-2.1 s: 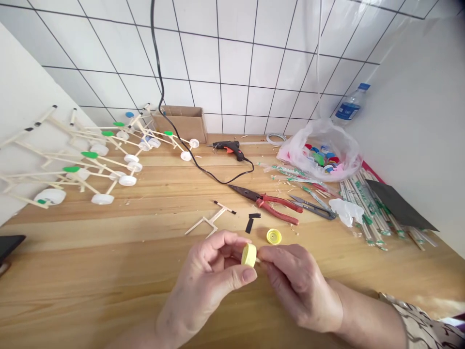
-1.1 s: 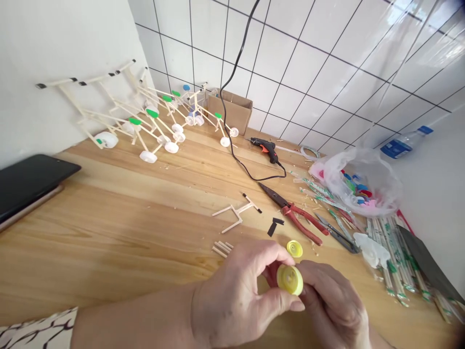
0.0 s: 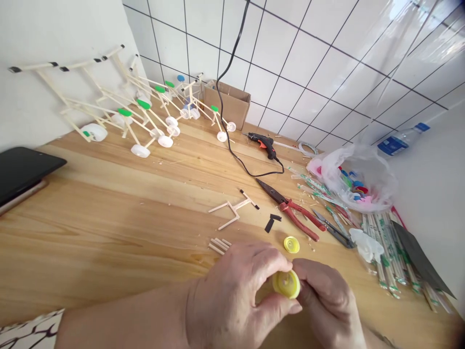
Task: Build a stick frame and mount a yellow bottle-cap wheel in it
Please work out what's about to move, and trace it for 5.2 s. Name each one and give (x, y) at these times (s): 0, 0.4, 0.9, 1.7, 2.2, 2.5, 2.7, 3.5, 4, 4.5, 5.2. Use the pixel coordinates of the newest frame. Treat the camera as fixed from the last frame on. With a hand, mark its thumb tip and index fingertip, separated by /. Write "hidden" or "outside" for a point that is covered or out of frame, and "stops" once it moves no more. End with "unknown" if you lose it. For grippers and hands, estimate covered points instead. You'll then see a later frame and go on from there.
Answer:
yellow bottle cap: (286, 283) (284, 274) (284, 272) (283, 262) (284, 277) (283, 275) (285, 277) (283, 274) (340, 240) (331, 243) (291, 263)
yellow bottle cap: (291, 244) (291, 244) (291, 244) (291, 244) (291, 244) (291, 244) (291, 244) (291, 244) (291, 244) (281, 246) (263, 250)
short wooden stick: hidden (282, 274) (282, 270) (280, 259) (281, 274) (281, 273) (281, 273) (278, 273) (337, 235) (328, 239) (285, 258)
left hand: (298, 301)/(296, 281) (292, 288)/(297, 278) (290, 284)/(299, 272) (295, 276)/(294, 253) (292, 293)/(292, 272) (292, 290)/(293, 274) (293, 288)/(295, 273) (292, 293)/(291, 276) (287, 262)/(292, 262) unknown
right hand: (287, 280)/(284, 296) (284, 277)/(292, 300) (286, 279)/(290, 297) (290, 268)/(282, 283) (286, 277)/(296, 301) (286, 276)/(296, 302) (285, 276)/(294, 302) (285, 276)/(296, 303) (350, 246)/(336, 255) (342, 249)/(329, 262) (298, 266)/(294, 283)

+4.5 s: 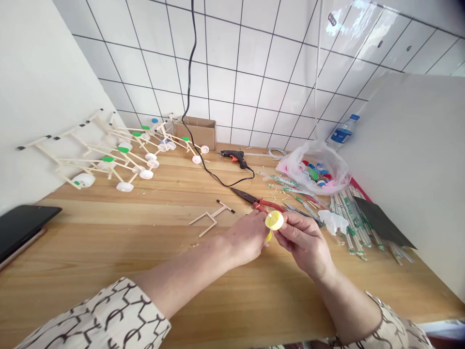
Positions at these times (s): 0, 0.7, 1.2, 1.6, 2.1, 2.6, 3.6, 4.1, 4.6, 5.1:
yellow bottle cap: (274, 220) (251, 243) (250, 246) (249, 249) (248, 249) (250, 249) (248, 253) (252, 258) (250, 254) (248, 249)
yellow bottle cap: (254, 238) (238, 243) (238, 251) (236, 256) (238, 255) (245, 252) (248, 254) (248, 259) (248, 258) (248, 251)
short wooden stick: (272, 218) (245, 241) (245, 244) (244, 246) (244, 246) hidden hidden hidden hidden hidden
right hand: (279, 222)/(276, 235) (255, 245)/(256, 259) (259, 252)/(258, 265) (259, 255)/(256, 270) (259, 256)/(256, 272) (248, 249)/(250, 269) (253, 256)/(246, 266) (251, 256)/(253, 279) unknown

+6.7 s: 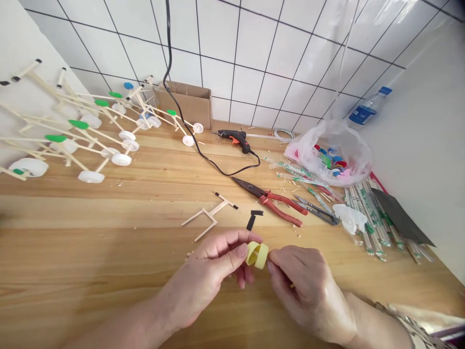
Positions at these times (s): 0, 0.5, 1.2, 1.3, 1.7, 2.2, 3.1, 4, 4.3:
yellow bottle cap: (262, 256) (269, 249) (277, 246) stops
yellow bottle cap: (252, 253) (241, 236) (240, 237) (240, 238) (241, 243) (242, 240) (249, 245) (249, 251) (250, 252)
short wooden stick: (256, 254) (262, 246) (280, 248) (280, 248) (280, 248) (280, 248) hidden hidden hidden
grey metal snips: (316, 211) (316, 211) (316, 211) (316, 211) (311, 205) (303, 212) (267, 248) (267, 252) (267, 254)
left hand: (253, 247)/(262, 244) (243, 235)/(250, 229) (241, 231)/(251, 226) (241, 233)/(252, 226) (240, 234)/(254, 229) (242, 237)/(253, 227) (252, 241)/(255, 233) (255, 243)/(254, 246) (256, 245)/(255, 248)
right hand: (274, 264)/(271, 284) (281, 255)/(278, 273) (321, 211)/(315, 202) (320, 212)/(315, 202) (316, 211)/(314, 211) (307, 213)/(302, 208) (277, 257)/(275, 255) (279, 260)/(274, 253) (278, 264)/(274, 255)

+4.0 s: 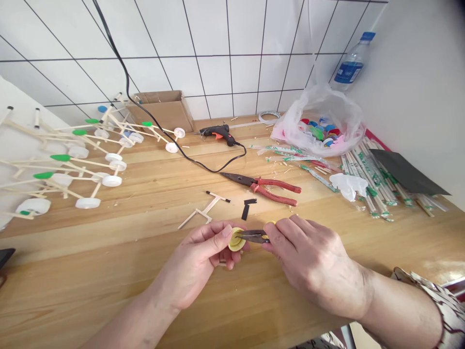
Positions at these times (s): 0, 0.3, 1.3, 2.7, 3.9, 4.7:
yellow bottle cap: (236, 239) (237, 240) (236, 247) (235, 242) (236, 249) (237, 251)
grey metal snips: (256, 237) (256, 238) (256, 247) (257, 242) (257, 247) (258, 250)
left hand: (238, 230)/(243, 234) (240, 232)/(244, 236) (243, 237)/(243, 244) (238, 231)/(242, 238) (242, 236)/(237, 250) (244, 239)/(237, 252)
right hand: (269, 242)/(267, 237) (270, 246)/(267, 238) (266, 247)/(271, 260) (265, 248)/(269, 251) (264, 252)/(269, 258) (265, 250)/(270, 261)

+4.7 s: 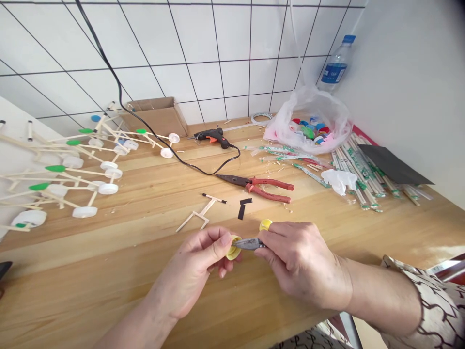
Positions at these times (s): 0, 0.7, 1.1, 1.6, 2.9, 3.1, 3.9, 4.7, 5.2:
grey metal snips: (251, 244) (250, 240) (251, 241) (253, 244) (252, 241) (255, 234) (251, 241) (250, 244) (252, 246)
left hand: (239, 235)/(233, 249) (235, 229)/(236, 238) (238, 233)/(238, 240) (238, 235)/(238, 243) (238, 234)/(240, 241) (236, 232)/(238, 238) (235, 230)/(234, 241) (237, 233)/(233, 248) (241, 236)/(234, 250)
right hand: (260, 245)/(266, 256) (260, 242)/(266, 249) (259, 244)/(266, 251) (262, 244)/(269, 255) (261, 241)/(268, 252) (264, 236)/(272, 249) (260, 242)/(266, 251) (260, 247)/(266, 252) (262, 246)/(268, 256)

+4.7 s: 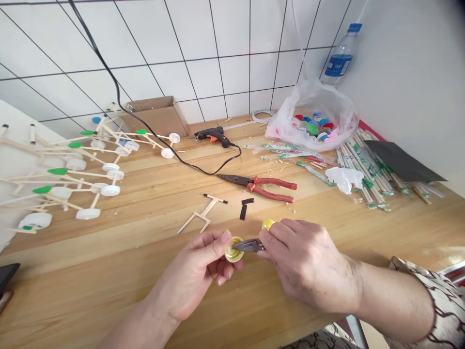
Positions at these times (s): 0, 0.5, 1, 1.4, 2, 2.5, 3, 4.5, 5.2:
left hand: (238, 236)/(234, 251) (242, 239)/(235, 253) (236, 235)/(233, 249) (240, 235)/(235, 248) (235, 235)/(235, 243) (239, 235)/(243, 232) (238, 236)/(243, 239) (241, 244)/(244, 243) (238, 242)/(240, 235)

